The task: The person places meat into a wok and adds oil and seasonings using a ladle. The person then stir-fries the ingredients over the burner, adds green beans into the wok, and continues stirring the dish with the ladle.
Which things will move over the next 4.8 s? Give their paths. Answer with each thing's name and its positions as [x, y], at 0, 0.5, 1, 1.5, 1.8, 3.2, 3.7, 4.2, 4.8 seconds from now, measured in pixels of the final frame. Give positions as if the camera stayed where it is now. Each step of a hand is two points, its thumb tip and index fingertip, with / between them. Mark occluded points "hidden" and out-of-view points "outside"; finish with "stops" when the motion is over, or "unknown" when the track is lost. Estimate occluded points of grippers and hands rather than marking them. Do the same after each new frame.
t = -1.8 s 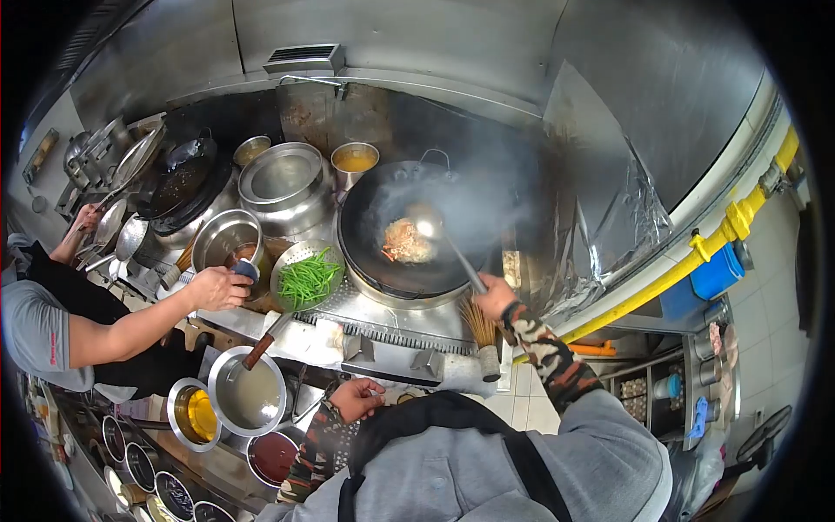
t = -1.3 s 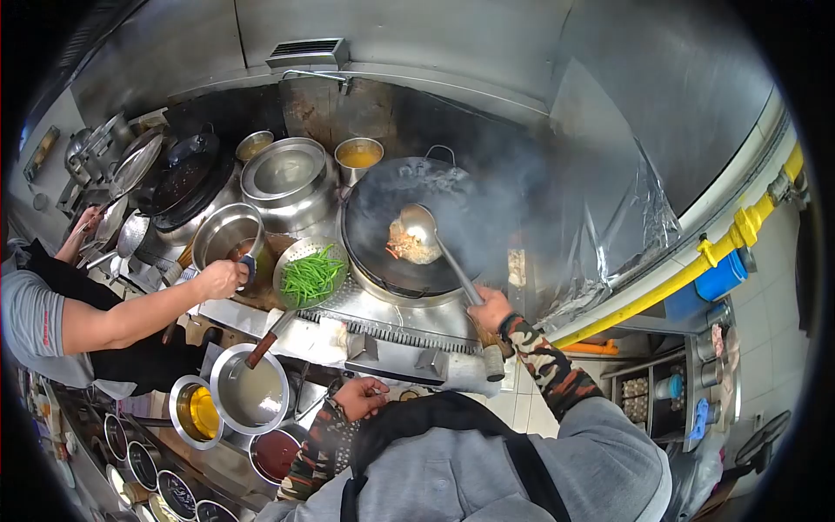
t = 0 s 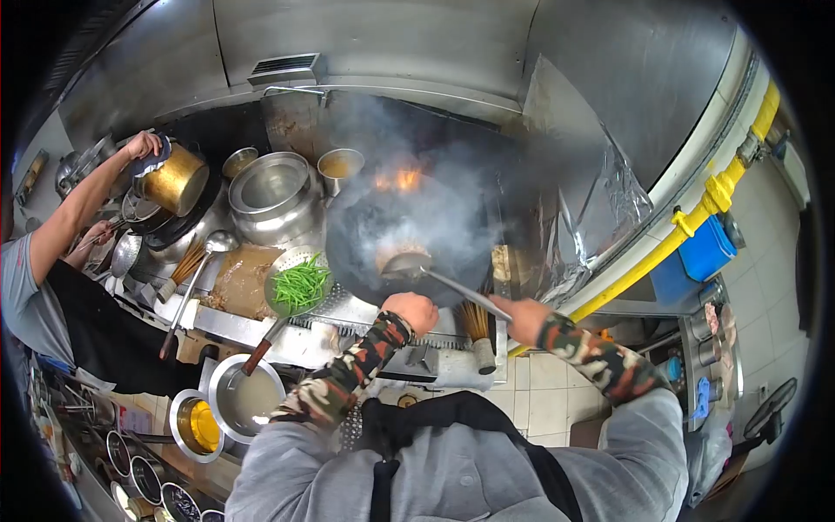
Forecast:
long steel ladle with wooden grip: [447, 282] [453, 276] [459, 276] [431, 227] [428, 213] [420, 244] hidden hidden [478, 363]
left hand: [435, 305]/[421, 313] [429, 303]/[420, 310] [427, 302]/[416, 308] [421, 296]/[412, 287] [417, 336]/[412, 327] [337, 363]/[328, 347] [342, 481]/[317, 472] unknown
right hand: [513, 318]/[495, 293] [523, 313]/[500, 288] [529, 309]/[508, 285] [460, 271]/[460, 247] [457, 254]/[455, 231] [462, 293]/[458, 267] [467, 280]/[471, 264] unknown

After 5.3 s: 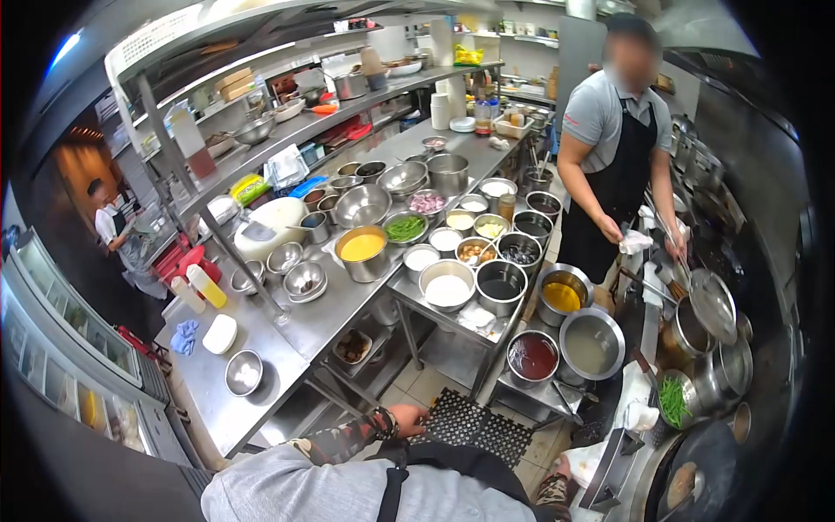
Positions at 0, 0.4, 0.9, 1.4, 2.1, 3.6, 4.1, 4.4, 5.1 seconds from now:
long steel ladle with wooden grip: [681, 501] hidden hidden hidden hidden [732, 470] [736, 447] [731, 460] [743, 457]
white folded cloth: [639, 415] [639, 415] [639, 415] [639, 415] [639, 415] [639, 415] [639, 415] [639, 415] [653, 400]
left hand: [423, 430]/[426, 417] [427, 428]/[432, 416] [421, 432]/[427, 422] [413, 426]/[411, 411] [453, 356]/[454, 344] [620, 416]/[626, 416] [643, 401]/[646, 401] [643, 411]/[651, 398] [659, 398]/[660, 406]
right hand: [564, 455]/[561, 461] [557, 456]/[553, 459] [559, 462]/[554, 468] [522, 483]/[522, 484] [535, 443]/[538, 443] outside outside/[674, 521] outside [678, 508]/[676, 509]

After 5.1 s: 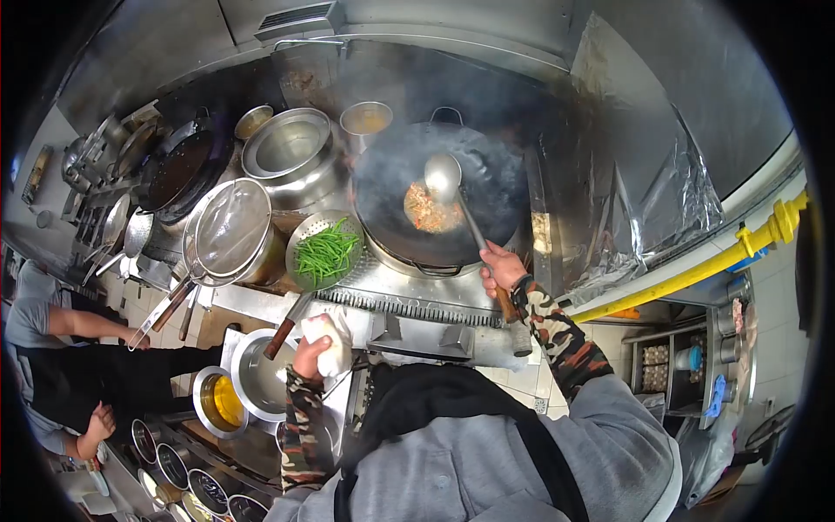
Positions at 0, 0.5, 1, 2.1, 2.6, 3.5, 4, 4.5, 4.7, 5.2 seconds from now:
long steel ladle with wooden grip: [471, 224] [465, 231] [469, 240] [500, 263] [496, 259] [462, 224] [484, 249] [490, 241] [503, 276] [506, 281]
large black wok: [441, 196] [441, 196] [441, 196] [448, 212] [445, 211] [436, 197] [441, 205] [447, 226] [447, 220] [442, 220]
white folded cloth: [329, 341] [340, 341] [357, 323] [445, 285] [444, 292] [430, 273] [433, 276] [456, 326] [450, 307] [434, 301]
left hand: [327, 339]/[335, 318] [327, 331]/[350, 320] [360, 306]/[375, 313] [456, 269]/[460, 275] [457, 281]/[458, 284] [440, 260]/[434, 265] [446, 271]/[447, 275] [467, 320]/[463, 324] [460, 290]/[459, 294] [442, 285]/[443, 293]
right hand: [481, 249]/[478, 241] [481, 260]/[477, 252] [490, 273]/[484, 266] [548, 311]/[543, 281] [543, 308]/[537, 275] [493, 262]/[495, 240] [529, 306]/[527, 278] [534, 299]/[532, 266] [551, 321]/[544, 287] [558, 329]/[551, 294]

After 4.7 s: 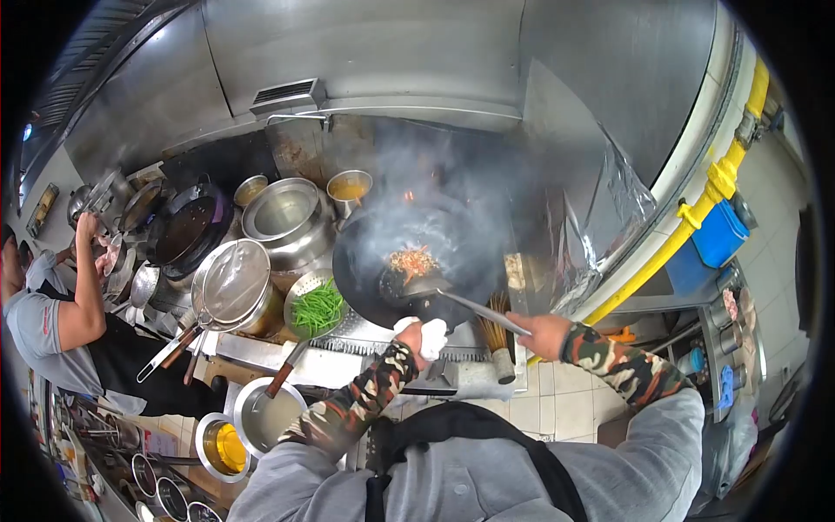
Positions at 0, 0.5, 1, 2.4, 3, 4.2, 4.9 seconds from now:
long steel ladle with wooden grip: [467, 303] [470, 306] [464, 240] [475, 277] [394, 379] outside outside
large black wok: [416, 262] [415, 263] [417, 275] [418, 287] [410, 293] stops
white folded cloth: [427, 337] [413, 335] [430, 360] [420, 378] outside outside outside
left hand: [434, 322]/[433, 325] [419, 321]/[420, 327] [431, 344]/[436, 345] [429, 374]/[432, 373] outside outside outside
right hand: [516, 335]/[506, 307] [522, 340]/[512, 312] [489, 284]/[493, 265] [518, 326]/[511, 300] [457, 436]/[444, 403] outside outside

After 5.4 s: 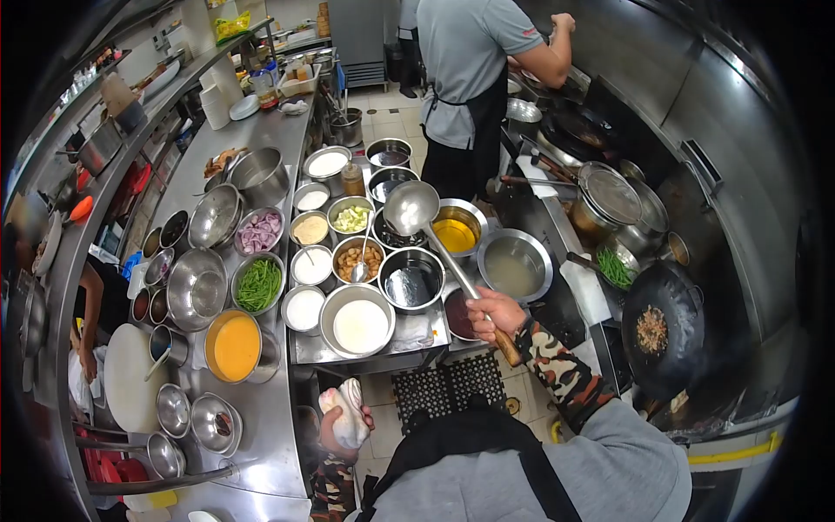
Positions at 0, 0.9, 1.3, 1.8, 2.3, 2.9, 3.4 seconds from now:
long steel ladle with wooden grip: [445, 257] [582, 284] [696, 361] [688, 346] [545, 226] [419, 201] [430, 189]
white folded cloth: [344, 412] [445, 409] [556, 401] [539, 408] [491, 348] [408, 302] [404, 303]
left hand: [337, 406]/[358, 395] [436, 407]/[458, 398] [555, 396]/[565, 395] [541, 403]/[548, 399] [492, 345]/[503, 337] [404, 298]/[421, 290] [403, 298]/[419, 292]
right hand: [470, 301]/[466, 292] [612, 345]/[591, 332] [680, 415]/[687, 395] [675, 397]/[679, 379] [576, 304]/[571, 278] [443, 242]/[440, 228] [450, 231]/[447, 219]

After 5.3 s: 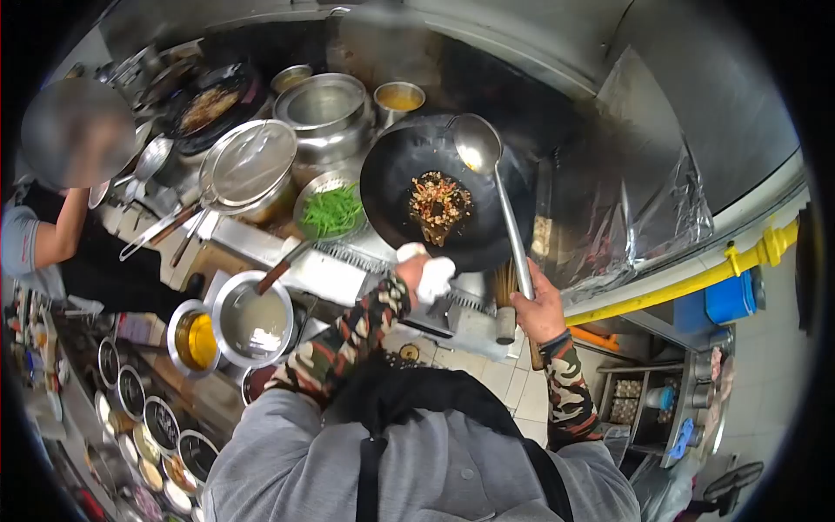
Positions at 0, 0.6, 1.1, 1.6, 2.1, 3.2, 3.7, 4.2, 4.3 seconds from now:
long steel ladle with wooden grip: [505, 209] [467, 199] [489, 208] [490, 234] [495, 216] [131, 413] [124, 415] [127, 421] [127, 423]
large black wok: [445, 193] [444, 169] [452, 186] [451, 186] [450, 186] [258, 323] [258, 323] hidden hidden
white folded cloth: [429, 273] [431, 244] [439, 262] [445, 250] [433, 258] [227, 441] [224, 448] [218, 457] [219, 460]
left hand: [436, 260]/[442, 267] [433, 232]/[439, 234] [445, 239]/[455, 241] [455, 245]/[449, 253] [437, 238]/[445, 249] [224, 441]/[227, 427] [219, 448]/[221, 434] [217, 456]/[221, 448] [211, 455]/[217, 447]
right hand: [514, 295]/[523, 260] [500, 246]/[501, 218] [536, 276]/[531, 243] [550, 296]/[542, 261] [528, 280]/[525, 251] [163, 424]/[152, 408] [153, 429]/[146, 412] [151, 405]/[151, 417] [155, 405]/[153, 424]

